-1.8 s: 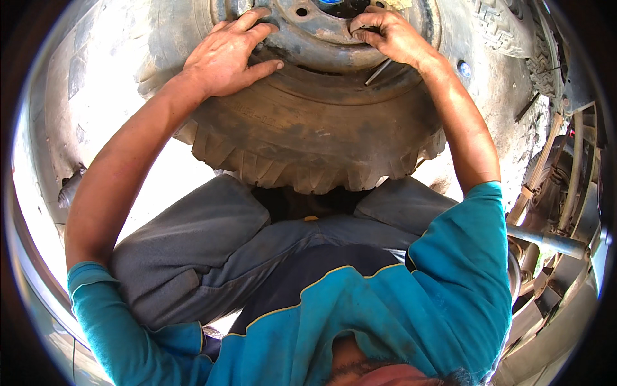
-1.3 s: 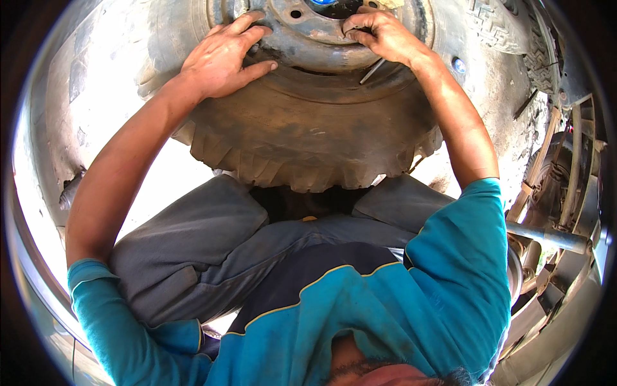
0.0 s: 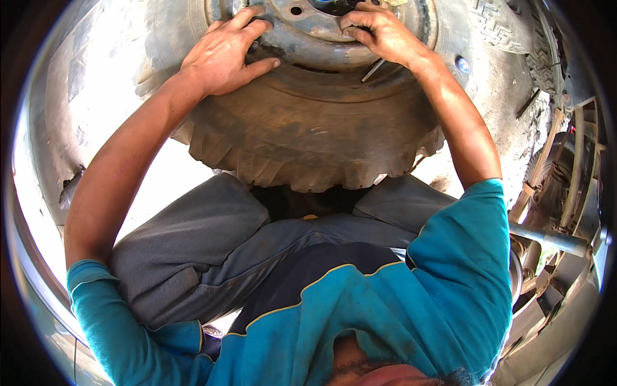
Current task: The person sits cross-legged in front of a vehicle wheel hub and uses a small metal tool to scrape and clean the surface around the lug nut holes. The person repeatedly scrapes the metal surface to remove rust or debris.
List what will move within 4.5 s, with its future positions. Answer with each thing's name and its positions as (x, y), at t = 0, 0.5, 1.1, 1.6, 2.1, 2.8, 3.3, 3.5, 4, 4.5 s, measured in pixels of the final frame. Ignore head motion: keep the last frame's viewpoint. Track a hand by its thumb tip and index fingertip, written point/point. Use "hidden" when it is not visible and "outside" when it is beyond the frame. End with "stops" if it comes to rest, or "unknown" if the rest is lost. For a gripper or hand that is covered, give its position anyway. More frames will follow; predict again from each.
small metal scraping tool: (347, 30) (354, 32) (349, 30) (351, 31) (365, 35) (359, 30) (354, 29) stops
right hand: (352, 31)/(347, 27) (356, 34)/(352, 31) (356, 32)/(351, 27) (358, 35)/(349, 24) (365, 40)/(366, 30) (356, 38)/(361, 33) (351, 32)/(356, 30) (349, 30)/(355, 27) (349, 31)/(353, 25) (348, 36)/(357, 33)

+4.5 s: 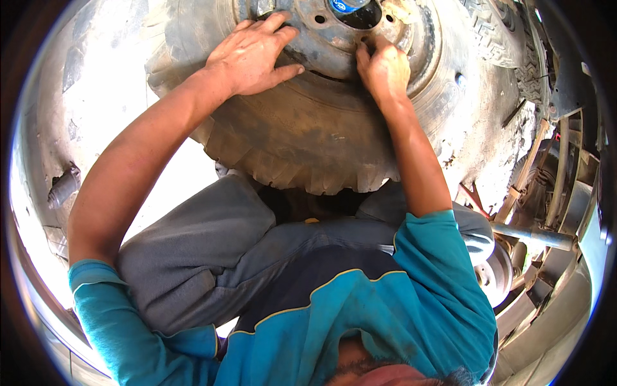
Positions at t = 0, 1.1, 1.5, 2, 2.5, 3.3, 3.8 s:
right hand: (361, 49)/(368, 47) (360, 44)/(367, 44) (357, 40)/(366, 43) (356, 36)/(365, 38) (353, 42)/(362, 44) (374, 51)/(381, 44) (374, 52)/(377, 45)

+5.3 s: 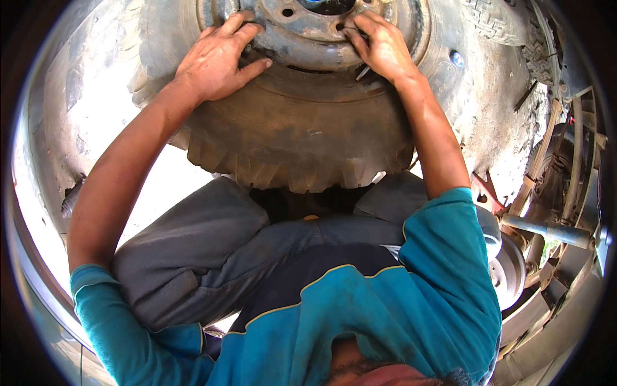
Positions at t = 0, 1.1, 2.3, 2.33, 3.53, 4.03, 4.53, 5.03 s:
small metal scraping tool: (348, 27) (354, 30) (352, 34) (351, 35) (345, 34) (338, 33) (335, 29) (343, 33)
right hand: (350, 34)/(351, 24) (356, 37)/(355, 27) (358, 39)/(354, 25) (357, 39)/(352, 26) (352, 38)/(342, 27) (349, 38)/(344, 34) (342, 34)/(334, 31) (349, 35)/(345, 34)

